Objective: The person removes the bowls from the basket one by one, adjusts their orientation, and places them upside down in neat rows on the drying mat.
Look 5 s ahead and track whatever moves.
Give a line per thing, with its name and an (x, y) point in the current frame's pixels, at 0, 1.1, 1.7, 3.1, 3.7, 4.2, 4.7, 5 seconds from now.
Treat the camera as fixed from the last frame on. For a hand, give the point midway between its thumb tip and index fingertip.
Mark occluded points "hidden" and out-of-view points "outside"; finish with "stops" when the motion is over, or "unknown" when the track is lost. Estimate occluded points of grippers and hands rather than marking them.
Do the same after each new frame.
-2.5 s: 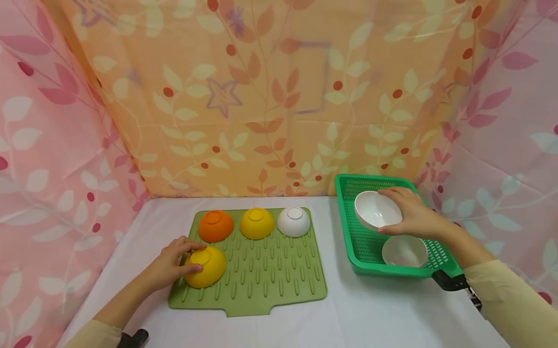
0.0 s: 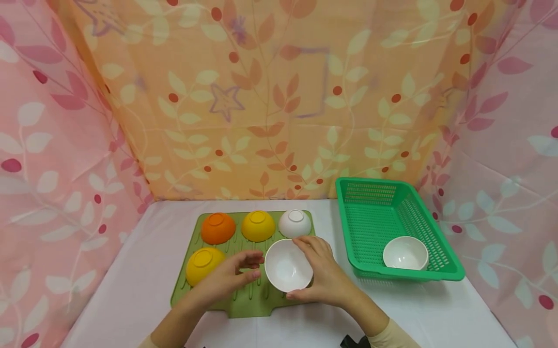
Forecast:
white bowl: (289, 265) (277, 264) (279, 267) (269, 267) (252, 260) (252, 265) stops
left hand: (262, 265) (261, 266) (264, 277) (258, 270) (242, 263) (241, 269) (244, 259) (250, 258)
right hand: (288, 269) (287, 266) (287, 266) (276, 270) (259, 263) (258, 267) stops

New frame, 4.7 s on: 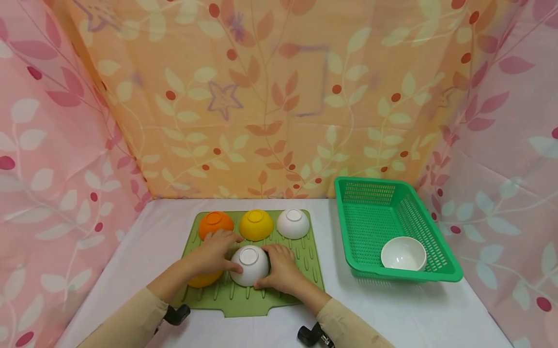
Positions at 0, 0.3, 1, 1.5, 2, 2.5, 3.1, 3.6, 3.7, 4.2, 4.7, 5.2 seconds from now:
white bowl: (404, 254) (404, 254) (404, 254) (403, 254) (402, 254) (407, 254) (405, 254) (400, 254) (399, 253) (394, 241) (378, 231) (337, 248)
right hand: (256, 267) (256, 268) (264, 264) (343, 245) (402, 253) (408, 255) (406, 257) (402, 256) (400, 255) (394, 242) (375, 233) (334, 250)

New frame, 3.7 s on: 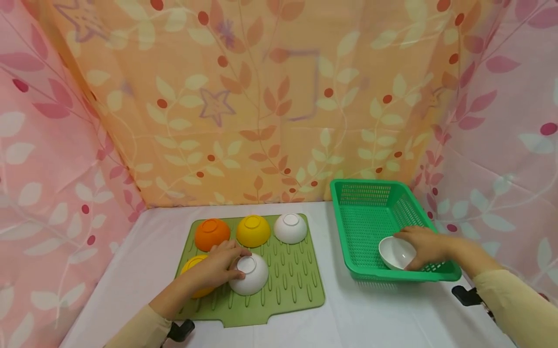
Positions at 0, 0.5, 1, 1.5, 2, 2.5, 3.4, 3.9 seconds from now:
white bowl: (398, 253) (392, 241) (376, 232) (336, 251) (304, 273) (295, 280) (289, 272) (283, 277)
left hand: (247, 269) (247, 270) (247, 269) (246, 269) (244, 267) (242, 266) (268, 280) (269, 280)
right hand: (398, 255) (392, 243) (373, 234) (332, 253) (301, 277) (293, 283) (288, 276) (283, 281)

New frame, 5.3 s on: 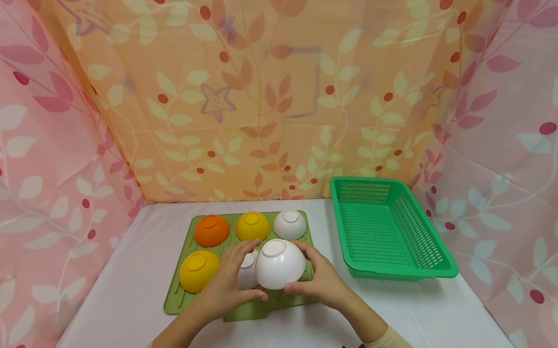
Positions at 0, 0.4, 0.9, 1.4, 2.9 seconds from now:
white bowl: (280, 264) (278, 267) (275, 262) (284, 253) (294, 261)
left hand: (263, 272) (262, 271) (262, 269) (272, 259) (284, 264)
right hand: (286, 265) (285, 266) (287, 264) (294, 257) (302, 264)

